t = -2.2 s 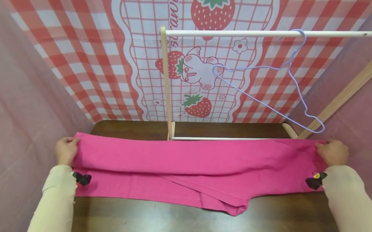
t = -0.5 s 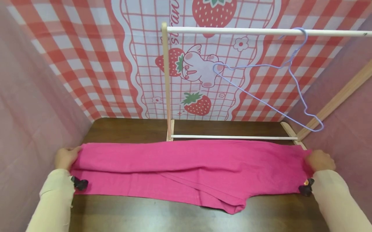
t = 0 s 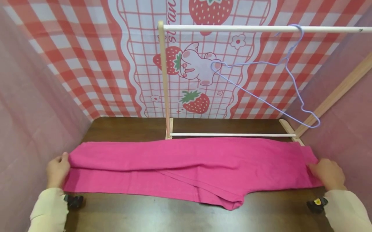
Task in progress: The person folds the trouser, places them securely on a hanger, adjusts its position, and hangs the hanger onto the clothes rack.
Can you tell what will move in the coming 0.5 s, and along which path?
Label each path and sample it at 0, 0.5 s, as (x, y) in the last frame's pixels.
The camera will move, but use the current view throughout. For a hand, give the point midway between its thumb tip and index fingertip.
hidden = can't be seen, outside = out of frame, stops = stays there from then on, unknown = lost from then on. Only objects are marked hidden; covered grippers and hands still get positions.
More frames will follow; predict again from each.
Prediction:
left hand: (71, 155) (72, 162)
right hand: (316, 165) (323, 173)

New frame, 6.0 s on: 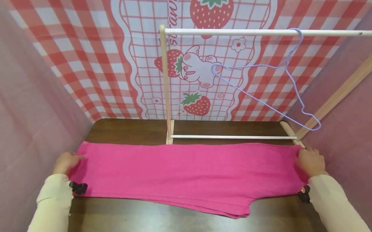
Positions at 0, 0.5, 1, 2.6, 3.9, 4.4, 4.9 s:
right hand: (303, 155) (290, 150) (289, 146) (304, 149) (305, 158) (292, 166) (292, 165)

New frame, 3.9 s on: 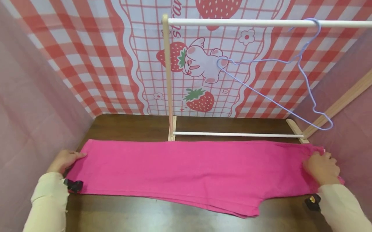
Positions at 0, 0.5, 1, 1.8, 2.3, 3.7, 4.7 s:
right hand: (314, 159) (298, 166) (299, 166) (298, 168) (287, 171) (254, 199) (243, 203)

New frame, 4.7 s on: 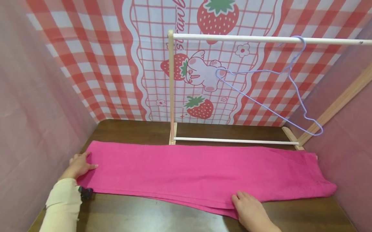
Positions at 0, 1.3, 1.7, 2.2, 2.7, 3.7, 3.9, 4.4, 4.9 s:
right hand: (240, 204) (257, 203) (253, 213) (251, 209) (250, 187) (239, 167) (209, 163) (166, 173) (216, 158)

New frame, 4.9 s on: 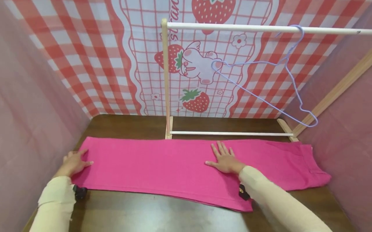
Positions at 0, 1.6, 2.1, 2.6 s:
right hand: (212, 152) (188, 158) unknown

